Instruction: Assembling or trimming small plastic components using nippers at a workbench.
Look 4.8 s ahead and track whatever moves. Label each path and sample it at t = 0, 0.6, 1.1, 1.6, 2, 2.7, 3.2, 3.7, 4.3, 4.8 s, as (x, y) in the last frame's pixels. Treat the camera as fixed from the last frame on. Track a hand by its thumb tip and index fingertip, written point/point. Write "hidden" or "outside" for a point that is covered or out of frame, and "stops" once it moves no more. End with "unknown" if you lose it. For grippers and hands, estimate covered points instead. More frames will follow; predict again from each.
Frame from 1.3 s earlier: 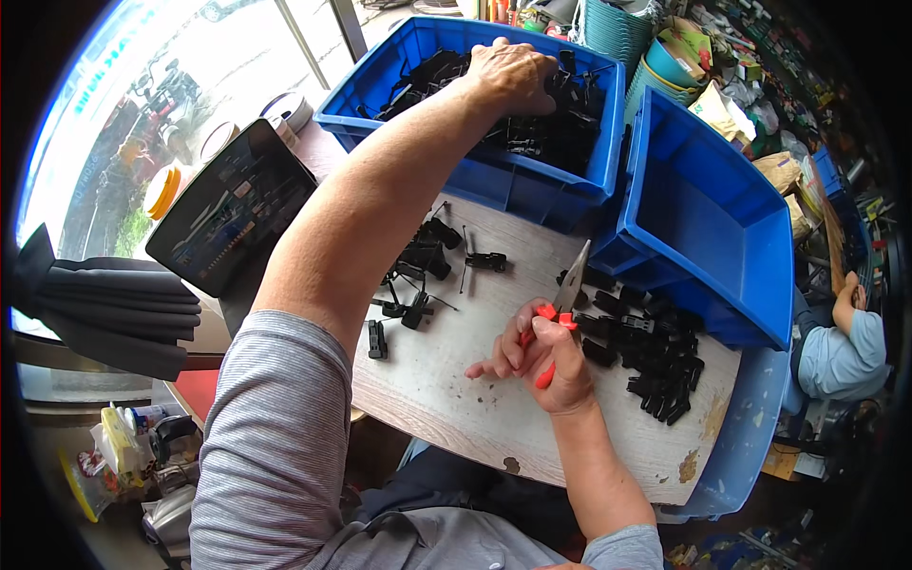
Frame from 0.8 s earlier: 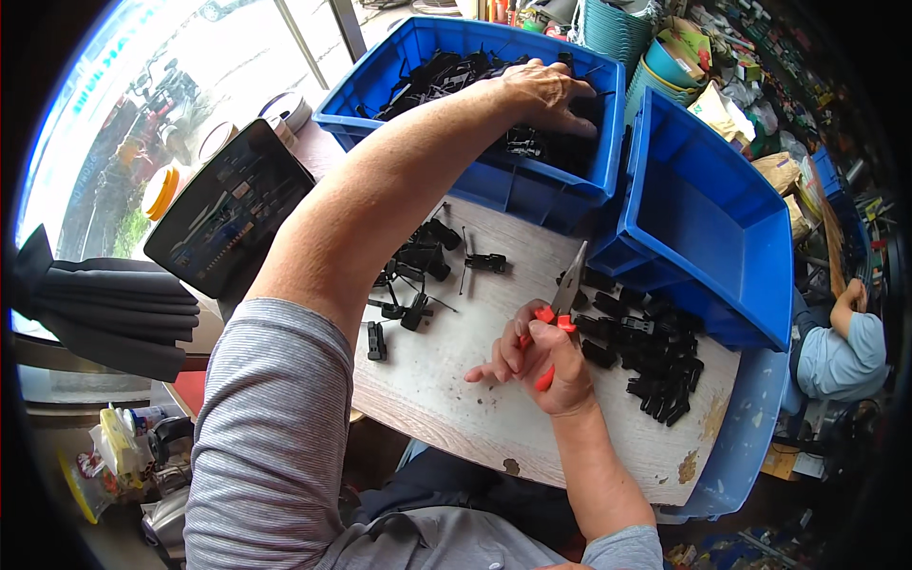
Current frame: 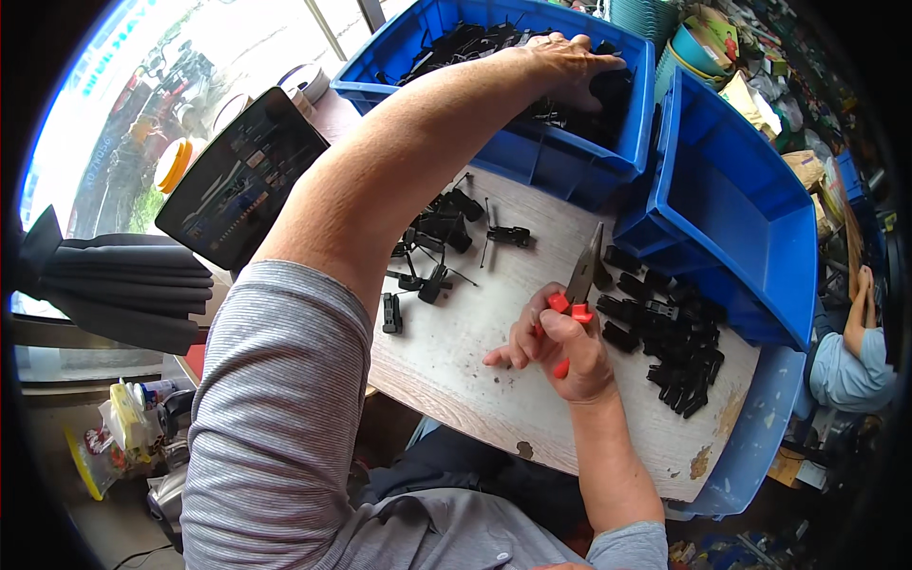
red-handled needle-nose pliers: (573, 302) (583, 295) (582, 296) (582, 295) (577, 297) (578, 294) (580, 295) (581, 293) (578, 299) (547, 351)
handful of black plastic parts: hidden hidden (601, 84) (595, 61) (578, 3) (418, 84) (427, 199) hidden hidden hidden
small black plastic part with sprue: (390, 313) (390, 313) (390, 313) (390, 313) (390, 313) (390, 313) (390, 313) (390, 313) (374, 316) (396, 351)
left hand: (597, 104)/(620, 63) (595, 103)/(619, 72) (591, 101)/(617, 76) (594, 74)/(599, 50) (596, 13)/outside (444, 81)/(419, 42) (440, 226)/(446, 173) (407, 318)/(394, 291) (392, 314)/(379, 286) (392, 326)/(389, 314)
right hand: (555, 309)/(540, 322) (557, 311)/(541, 316) (555, 312)/(541, 316) (553, 310)/(543, 317) (551, 307)/(541, 319) (551, 303)/(536, 306) (561, 301)/(546, 301) (558, 301)/(545, 307) (554, 298)/(551, 312) (513, 354)/(512, 348)

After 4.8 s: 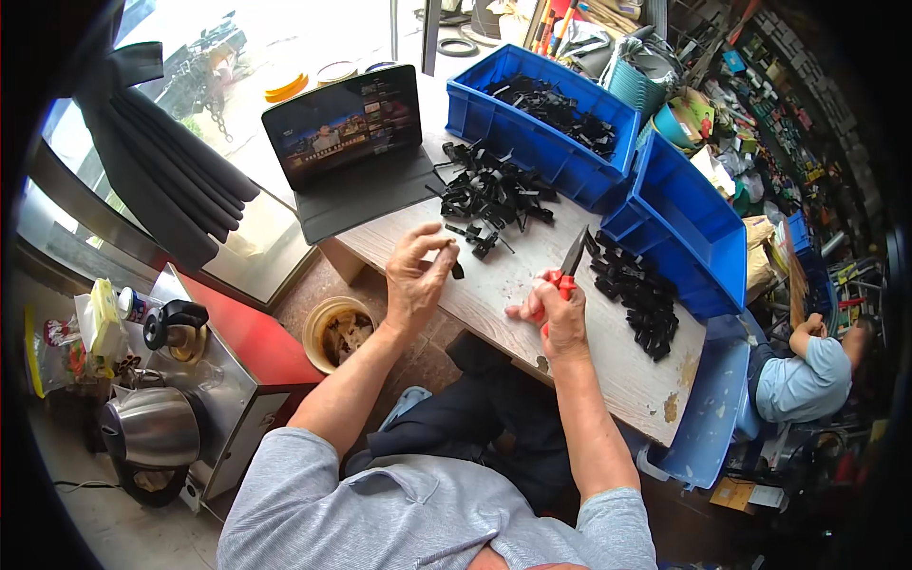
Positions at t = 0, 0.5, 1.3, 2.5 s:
red-handled needle-nose pliers: (561, 281) (537, 349) (534, 387) (544, 397)
small black plastic part with sprue: (455, 265) (497, 345) (510, 389) (510, 403)
left hand: (451, 250)/(450, 241) (492, 320)/(492, 315) (508, 377)/(512, 378) (494, 420)/(515, 393)
right hand: (538, 282)/(536, 279) (506, 353)/(512, 349) (511, 394)/(514, 389) (526, 391)/(522, 399)

